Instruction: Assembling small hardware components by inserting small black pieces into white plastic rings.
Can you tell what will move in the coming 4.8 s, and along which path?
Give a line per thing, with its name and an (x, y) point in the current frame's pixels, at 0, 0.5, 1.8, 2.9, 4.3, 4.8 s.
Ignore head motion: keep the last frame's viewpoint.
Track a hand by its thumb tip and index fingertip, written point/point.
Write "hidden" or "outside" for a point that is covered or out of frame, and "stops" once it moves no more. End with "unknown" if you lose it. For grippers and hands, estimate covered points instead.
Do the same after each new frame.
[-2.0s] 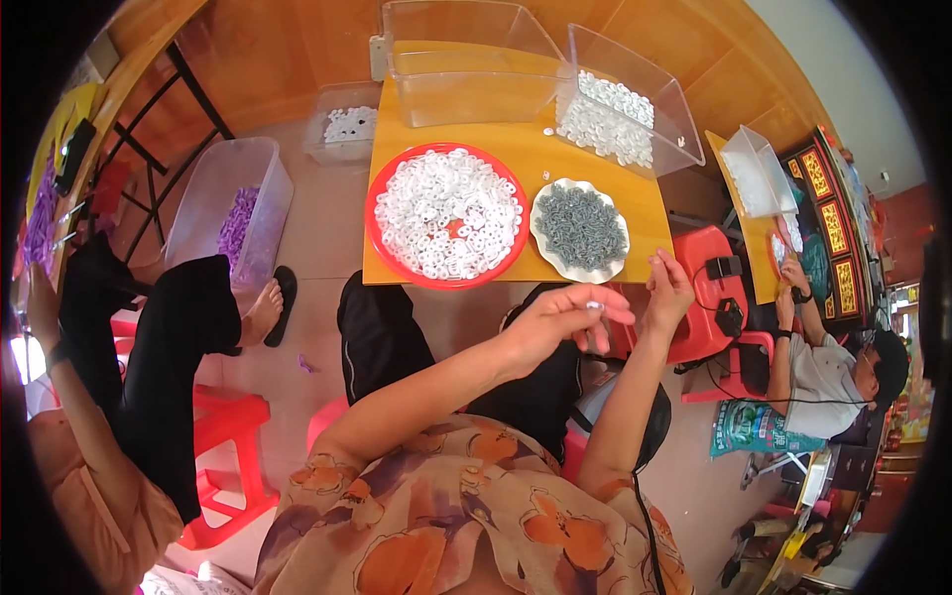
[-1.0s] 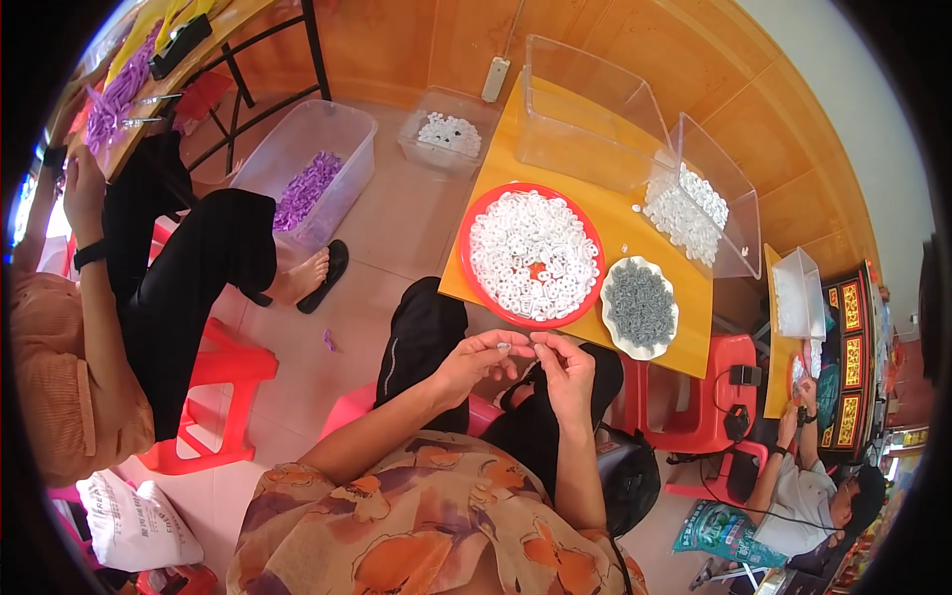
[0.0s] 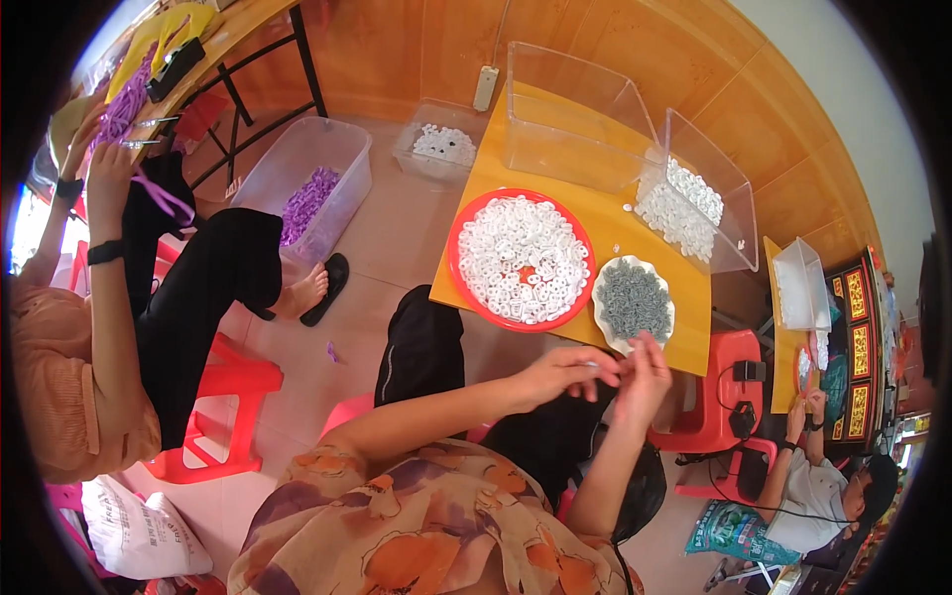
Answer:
white plastic ring piece: (591, 364) hidden (510, 343) (509, 341) (504, 335) (501, 333)
left hand: (598, 386)/(615, 384) (522, 376)/(539, 376) (502, 353)/(508, 346) (499, 347)/(508, 344) (498, 345)/(501, 340) (494, 344)/(498, 340)
right hand: (640, 354)/(644, 343) (550, 360)/(549, 347) (520, 356)/(527, 333) (520, 351)/(524, 333) (517, 345)/(518, 342) (511, 341)/(509, 341)

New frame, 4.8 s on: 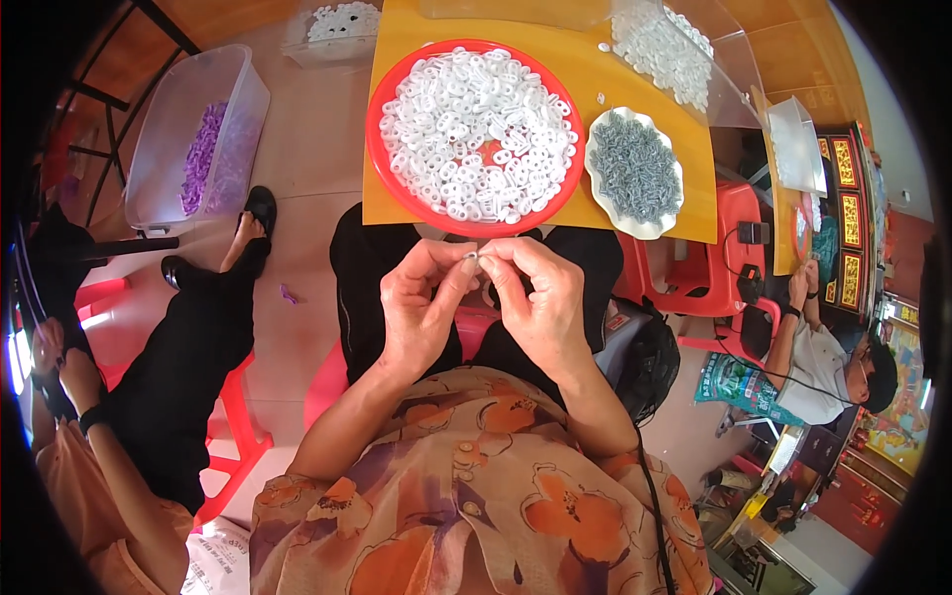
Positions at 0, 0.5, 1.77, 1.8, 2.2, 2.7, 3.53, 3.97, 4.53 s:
white plastic ring piece: (473, 257) (473, 246) (448, 236) (449, 236) (442, 236) (438, 236) (444, 236) (442, 230) (504, 330)
white plastic ring piece: hidden hidden hidden hidden hidden hidden (467, 177) (448, 215) (534, 215)
small dark insert: (476, 256) (477, 246) (448, 234) (449, 234) (442, 235) (438, 234) hidden hidden hidden
left hand: (466, 276)/(470, 267) (470, 268)/(475, 256) (441, 255)/(446, 243) (442, 255)/(446, 244) (437, 251)/(441, 247) (433, 251)/(436, 247) (435, 245)/(450, 236) (435, 244)/(442, 235) (473, 214)/(474, 203)
right hand: (491, 268)/(489, 268) (495, 265)/(490, 258) (489, 157)/(493, 147) (486, 159)/(491, 148) (486, 159)/(491, 151) (476, 163)/(485, 154) (480, 187)/(478, 173) (459, 227)/(455, 210) (545, 230)/(531, 204)

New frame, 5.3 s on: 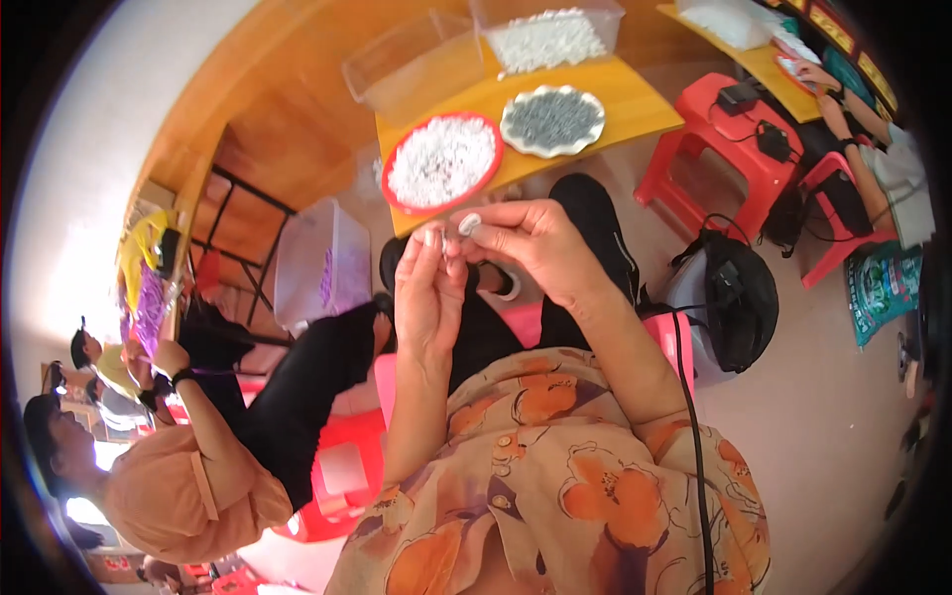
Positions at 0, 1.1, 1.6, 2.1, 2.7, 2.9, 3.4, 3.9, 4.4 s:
white plastic ring piece: (431, 231) (407, 278) (407, 284) (408, 284) (402, 288) (405, 288) (415, 292) (417, 315) (425, 278)
white plastic ring piece: (470, 225) (421, 261) (420, 266) (418, 272) (415, 274) (414, 275) (420, 284) (417, 307) (424, 275)
left hand: (424, 249)/(438, 241) (403, 299)/(403, 275) (411, 300)/(405, 276) (415, 299)/(404, 275) (411, 300)/(396, 279) (415, 301)/(400, 281) (424, 307)/(412, 282) (425, 329)/(434, 295) (428, 293)/(444, 273)
right hand: (474, 246)/(453, 238) (435, 277)/(423, 275) (432, 279)/(435, 288) (432, 285)/(433, 292) (429, 292)/(431, 293) (426, 293)/(429, 291) (437, 297)/(438, 295) (426, 317)/(431, 324) (433, 293)/(439, 299)

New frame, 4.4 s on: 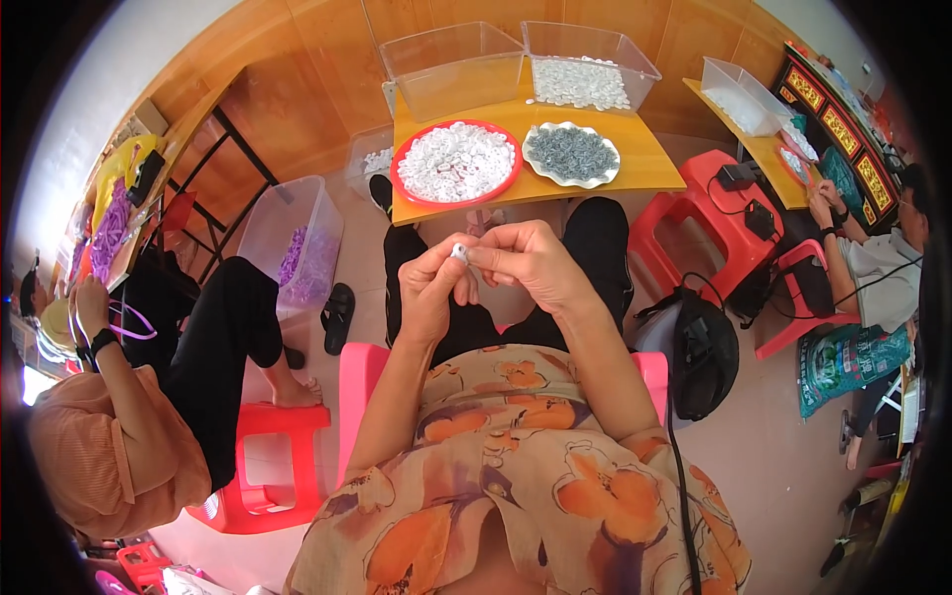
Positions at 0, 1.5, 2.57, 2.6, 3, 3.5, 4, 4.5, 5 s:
white plastic ring piece: (460, 254) (489, 229) hidden hidden hidden (541, 178) (500, 173) (487, 179) hidden
white plastic ring piece: (460, 251) (490, 225) hidden hidden hidden (540, 177) (500, 171) (487, 178) hidden
left hand: (458, 271)/(476, 255) (483, 250)/(489, 230) (550, 182)/(549, 181) (550, 182)/(551, 182) (547, 183)/(553, 185) (535, 183)/(545, 183) (497, 185)/(511, 175) (490, 197)/(501, 186) (522, 309)/(518, 307)
right hand: (469, 270)/(469, 279) (499, 231)/(497, 245) (553, 184)/(555, 184) (553, 184)/(555, 184) (552, 191)/(550, 182) (546, 186)/(546, 186) (514, 177)/(510, 189) (497, 183)/(498, 199) (541, 103)/(533, 108)

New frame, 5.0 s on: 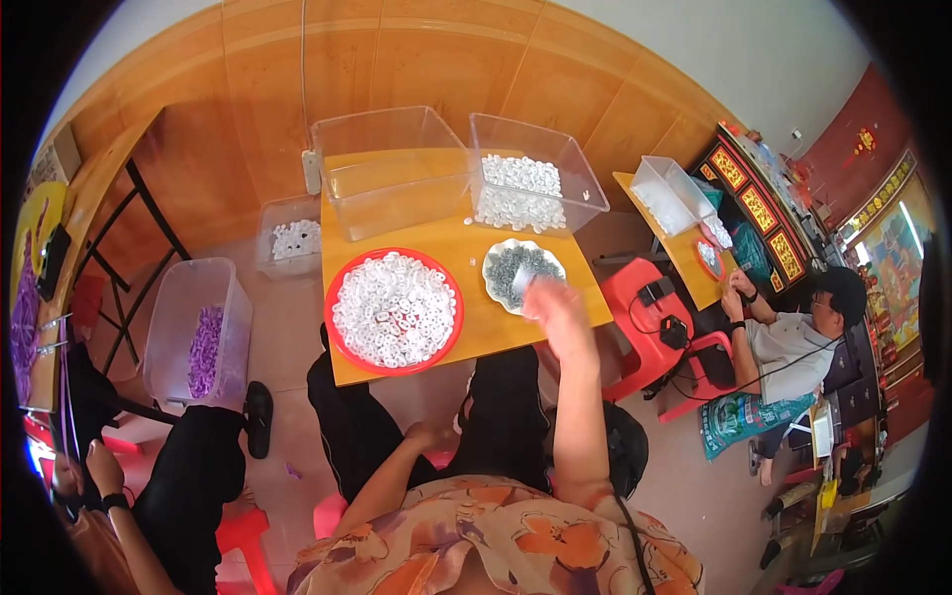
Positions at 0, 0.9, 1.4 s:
white scalloped dish of dark pieces: (524, 277) (519, 280) (511, 295)
left hand: (458, 445)/(451, 438) (463, 452)/(458, 444) (384, 325)/(387, 318)
right hand: (522, 310)/(509, 306) (523, 319)/(515, 325) (511, 342)/(500, 360)

